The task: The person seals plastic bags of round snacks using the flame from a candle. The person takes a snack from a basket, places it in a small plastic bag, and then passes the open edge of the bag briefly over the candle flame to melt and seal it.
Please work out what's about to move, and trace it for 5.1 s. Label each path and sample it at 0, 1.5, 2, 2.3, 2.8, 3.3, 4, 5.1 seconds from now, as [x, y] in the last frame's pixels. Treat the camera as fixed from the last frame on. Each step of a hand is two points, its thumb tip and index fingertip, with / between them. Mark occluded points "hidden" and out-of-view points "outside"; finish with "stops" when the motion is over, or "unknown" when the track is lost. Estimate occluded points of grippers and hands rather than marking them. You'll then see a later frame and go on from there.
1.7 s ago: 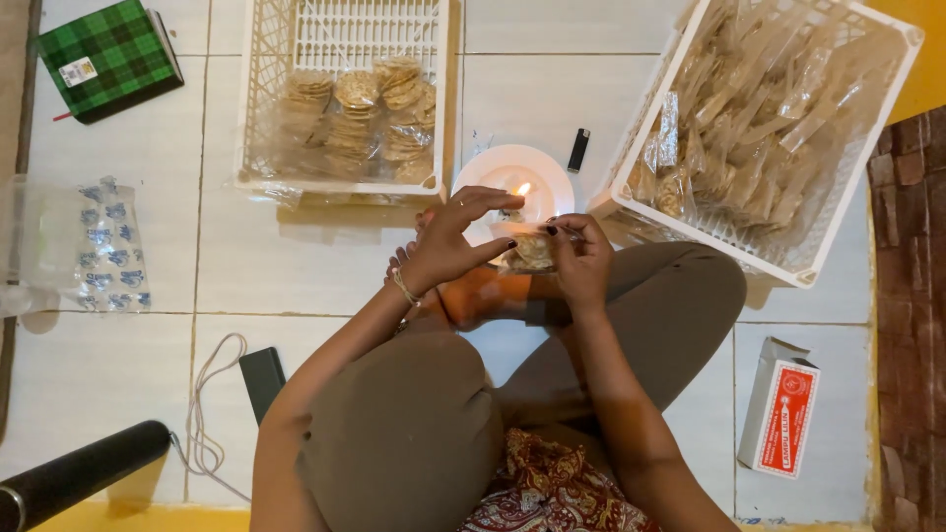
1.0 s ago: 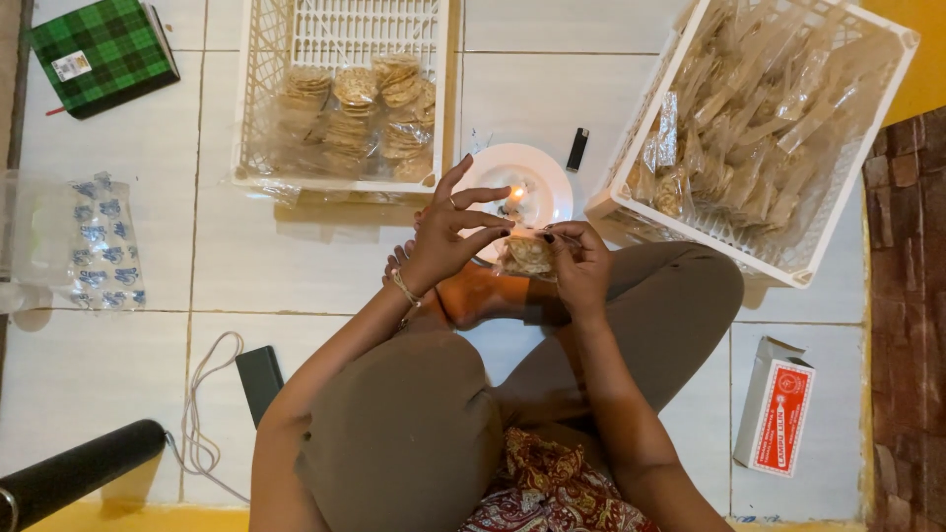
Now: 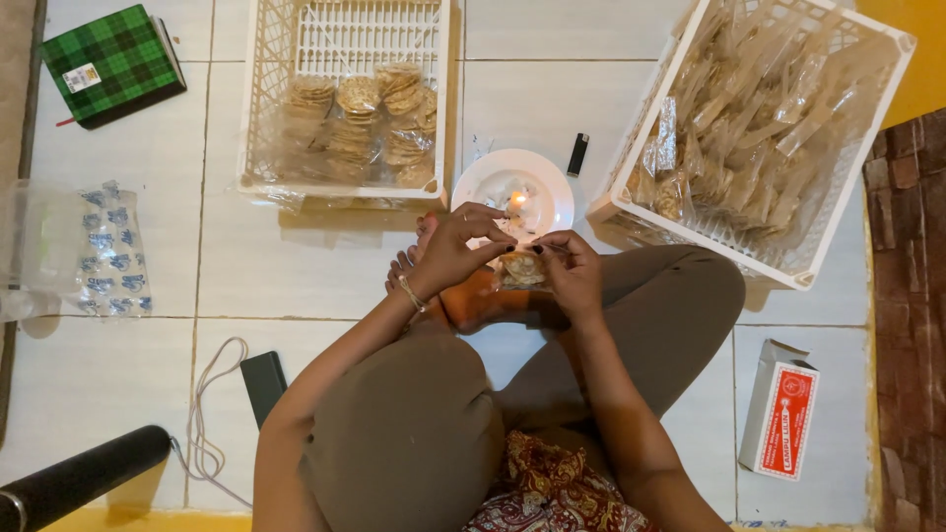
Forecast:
clear plastic bag of round snacks: [519, 266] [528, 235] [533, 238] [532, 238] [526, 239] [515, 241] [515, 247] [589, 249]
left hand: [510, 248]/[509, 242] [499, 203]/[498, 206] [505, 204]/[505, 206] [507, 204]/[505, 208] [495, 204]/[494, 207] [483, 211]/[483, 215] [493, 220]/[488, 208] [483, 259]/[486, 235]
right hand: [535, 247]/[536, 246] [550, 199]/[557, 195] [559, 202]/[566, 198] [559, 202]/[566, 199] [550, 200]/[556, 199] [537, 213]/[537, 209] [535, 220]/[536, 220] [644, 224]/[649, 223]

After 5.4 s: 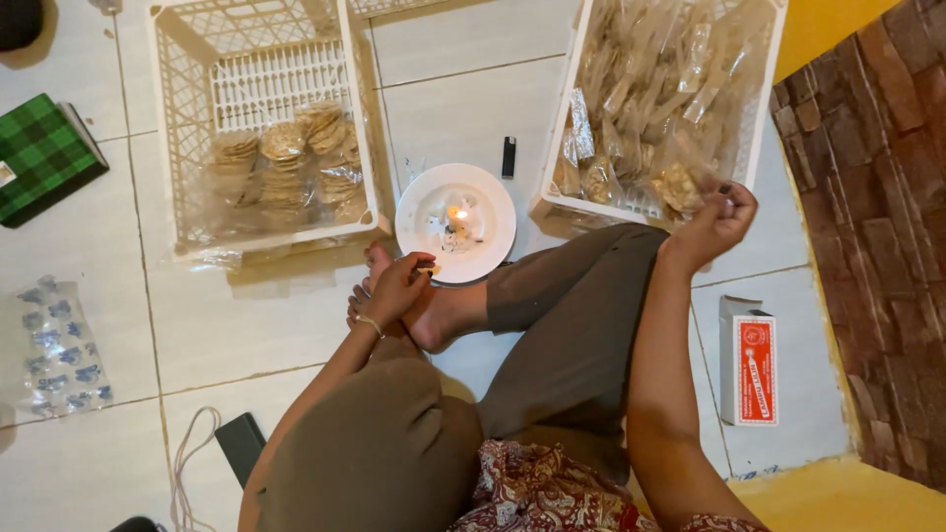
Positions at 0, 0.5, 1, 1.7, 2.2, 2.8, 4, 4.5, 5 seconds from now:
clear plastic bag of round snacks: [680, 183] [643, 166] [639, 164] [619, 162] hidden hidden hidden hidden hidden
clear plastic bag of round snacks: [327, 133] [327, 133] [327, 133] [327, 133] [327, 133] [327, 133] [315, 176] [386, 249] [393, 260]
small snack piece: [429, 269] [430, 273] [435, 271] [426, 275] [337, 219] hidden hidden hidden hidden
left hand: [426, 278]/[435, 262] [428, 280]/[437, 265] [430, 280]/[438, 265] [421, 280]/[430, 267] [341, 225]/[344, 218] [335, 201]/[331, 167] [291, 163]/[297, 127] [355, 233]/[382, 209] [364, 265]/[380, 239]
right hand: [715, 188]/[728, 183] [624, 208]/[640, 183] [626, 185]/[643, 189] [615, 180]/[630, 190] [659, 158]/[656, 174] [662, 161]/[647, 171] [682, 178]/[662, 182] [537, 256]/[540, 242] [416, 276]/[416, 267]

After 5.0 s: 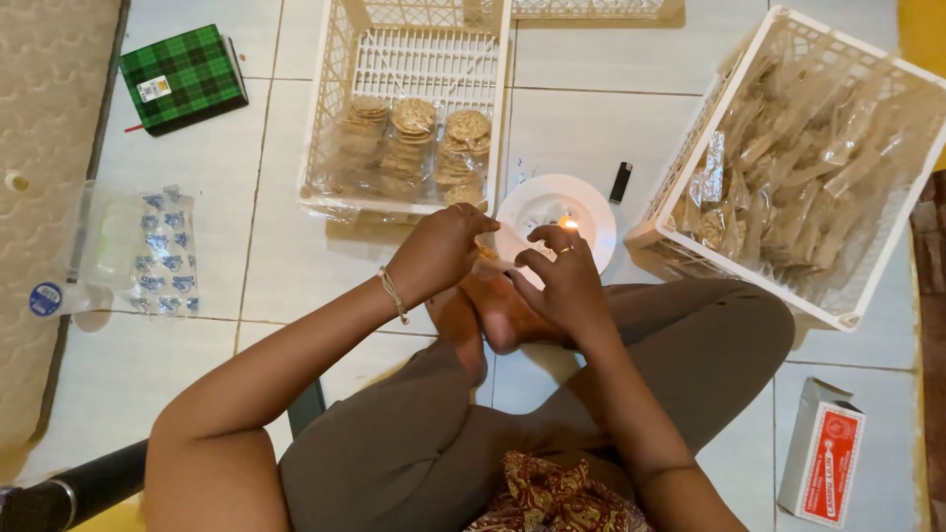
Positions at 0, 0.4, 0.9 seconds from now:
clear plastic bag of round snacks: [498, 251] [513, 261] [523, 274]
left hand: [471, 249]/[490, 229] [491, 264]/[481, 243] [488, 270]/[492, 243]
right hand: [515, 272]/[519, 263] [541, 272]/[558, 278] [551, 278]/[563, 272]

